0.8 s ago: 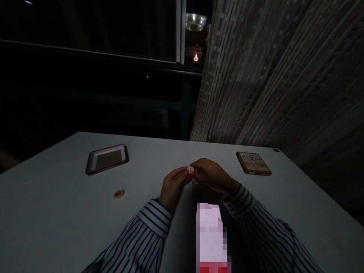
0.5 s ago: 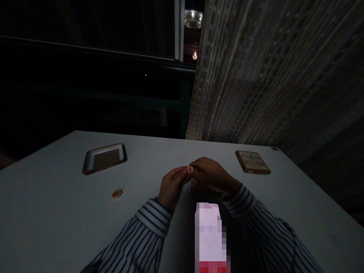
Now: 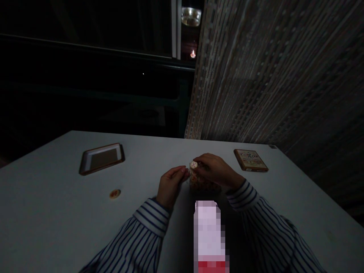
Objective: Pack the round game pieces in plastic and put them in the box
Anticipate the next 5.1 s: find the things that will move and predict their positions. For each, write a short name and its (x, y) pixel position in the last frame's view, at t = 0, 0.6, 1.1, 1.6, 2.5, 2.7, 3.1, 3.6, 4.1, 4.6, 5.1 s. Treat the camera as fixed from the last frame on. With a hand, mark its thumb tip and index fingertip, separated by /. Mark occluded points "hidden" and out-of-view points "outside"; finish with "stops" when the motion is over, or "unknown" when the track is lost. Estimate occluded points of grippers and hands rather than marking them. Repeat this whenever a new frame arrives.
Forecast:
round wooden game piece with red mark: (194, 165) (207, 161) (208, 164) (209, 164) (209, 165) (209, 165) (209, 166) hidden hidden hidden hidden
left hand: (187, 169)/(186, 167) (188, 174)/(188, 172) (190, 178)/(192, 174) (192, 179)/(194, 174) stops
right hand: (196, 169)/(192, 163) (209, 164)/(206, 159) (210, 166)/(207, 164) (210, 167)/(209, 165) (209, 168)/(208, 166) (208, 168)/(208, 167) (208, 168)/(207, 167) stops

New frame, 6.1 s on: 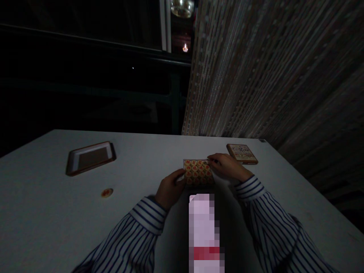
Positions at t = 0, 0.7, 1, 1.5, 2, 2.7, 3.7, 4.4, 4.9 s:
left hand: (187, 179)/(188, 171) (186, 188)/(188, 173) (186, 186)/(188, 174) (184, 186)/(186, 174) (185, 186)/(186, 174) (185, 186)/(186, 174) (183, 186)/(184, 175) (166, 194)/(166, 192) (125, 212)/(131, 206)
right hand: (210, 162)/(207, 160) (216, 189)/(211, 175) (214, 186)/(208, 176) (214, 186)/(208, 175) (214, 185)/(210, 177) (213, 183)/(210, 180) (223, 176)/(219, 173) (215, 172)/(211, 173) (177, 179)/(174, 180)

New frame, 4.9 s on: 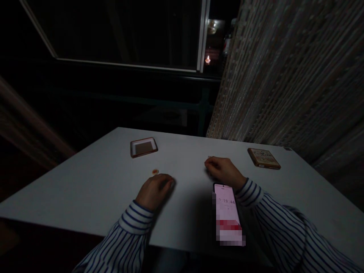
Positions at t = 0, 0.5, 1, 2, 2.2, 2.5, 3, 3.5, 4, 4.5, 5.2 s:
round wooden game piece with red mark: (155, 171) (155, 171) (156, 173) (155, 171) (155, 170) (156, 168) (162, 164) (170, 164) (175, 164) (180, 166) (187, 168)
left hand: (172, 182)/(173, 181) (152, 177)/(151, 173) (156, 175)/(154, 171) (157, 172)/(157, 169) (158, 171)/(157, 166) (159, 168)/(159, 165) (164, 166)/(165, 162) (172, 166)/(173, 163) (177, 167)/(178, 163) (183, 169)/(183, 165) (190, 171)/(190, 166)
right hand: (207, 165)/(204, 166) (175, 170)/(171, 169) (163, 171)/(162, 174) (165, 173)/(158, 172) (167, 171)/(158, 170) (168, 169)/(158, 166) (173, 166)/(163, 163) (180, 166)/(170, 162) (186, 167)/(176, 161) (194, 168)/(185, 161) (208, 178)/(198, 168)

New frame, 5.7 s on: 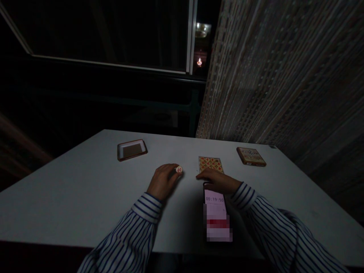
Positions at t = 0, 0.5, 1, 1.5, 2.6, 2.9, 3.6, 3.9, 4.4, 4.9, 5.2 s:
round wooden game piece with red mark: (179, 169) (181, 170) (183, 170) (188, 170) (203, 159) (205, 156) (214, 149) (217, 146) stops
left hand: (181, 173)/(181, 168) (184, 173)/(183, 169) (186, 173)/(185, 169) (190, 172)/(190, 168) (205, 163)/(204, 158) (207, 158)/(207, 153) (215, 150)/(216, 147) (219, 147)/(218, 144) (219, 145)/(217, 145) stops
right hand: (205, 188)/(196, 178) (208, 192)/(199, 181) (209, 191)/(200, 181) (208, 179)/(203, 172) (224, 162)/(220, 161) (226, 159)/(221, 157) (218, 149)/(217, 149) stops

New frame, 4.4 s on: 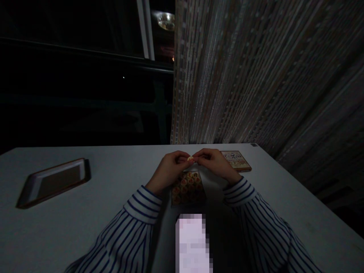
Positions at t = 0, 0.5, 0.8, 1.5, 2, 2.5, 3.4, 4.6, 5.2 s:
round wooden game piece with red mark: (191, 159) (192, 159) (193, 162) (192, 162) (194, 164) (193, 162) (193, 160) (195, 165) (197, 171)
left hand: (194, 160)/(193, 159) (193, 159)/(192, 160) (192, 158)/(192, 160) (192, 159)/(192, 158) (194, 160)/(192, 159) (193, 160)/(191, 157) (194, 158)/(193, 156) (184, 162)/(185, 159) (183, 167)/(185, 165)
right hand: (194, 159)/(192, 159) (195, 162)/(193, 160) (195, 162)/(192, 161) (194, 161)/(193, 159) (196, 161)/(190, 160) (197, 161)/(192, 159) (195, 163)/(192, 158) (196, 169)/(193, 164) (198, 174)/(195, 171)

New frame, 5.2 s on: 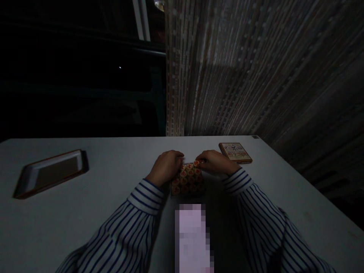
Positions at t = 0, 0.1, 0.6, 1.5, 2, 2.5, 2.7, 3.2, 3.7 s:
left hand: (182, 158)/(184, 156) (182, 158)/(185, 156) (182, 158)/(184, 156) (185, 163)/(188, 162) (186, 165)/(189, 166) unknown
right hand: (197, 165)/(195, 162) (198, 166)/(195, 163) (198, 166)/(195, 163) (199, 165)/(195, 165) (199, 165)/(195, 165) (198, 165)/(195, 165) (199, 165)/(195, 165) (202, 168)/(200, 167) (201, 173)/(199, 170)

